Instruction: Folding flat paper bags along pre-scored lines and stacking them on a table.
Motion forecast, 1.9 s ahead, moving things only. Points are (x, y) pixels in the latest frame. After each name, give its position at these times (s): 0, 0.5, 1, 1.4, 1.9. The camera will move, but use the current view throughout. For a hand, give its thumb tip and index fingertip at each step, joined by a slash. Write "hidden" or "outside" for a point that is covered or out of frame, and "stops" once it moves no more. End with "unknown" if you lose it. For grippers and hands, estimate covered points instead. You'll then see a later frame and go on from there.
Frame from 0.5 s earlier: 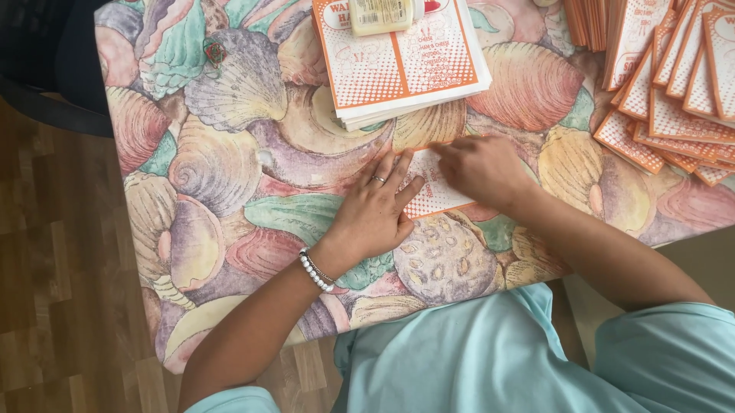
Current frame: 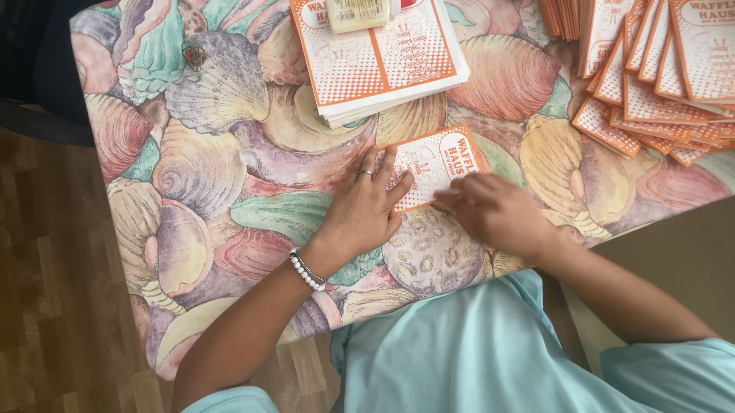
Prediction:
left hand: (390, 211)/(410, 175) (386, 211)/(408, 174) (389, 208)/(400, 169) (390, 208)/(401, 168) (390, 209)/(395, 166)
right hand: (456, 206)/(439, 198) (469, 209)/(463, 208) (468, 205)/(463, 203) (447, 208)/(441, 207) (460, 193)/(447, 180)

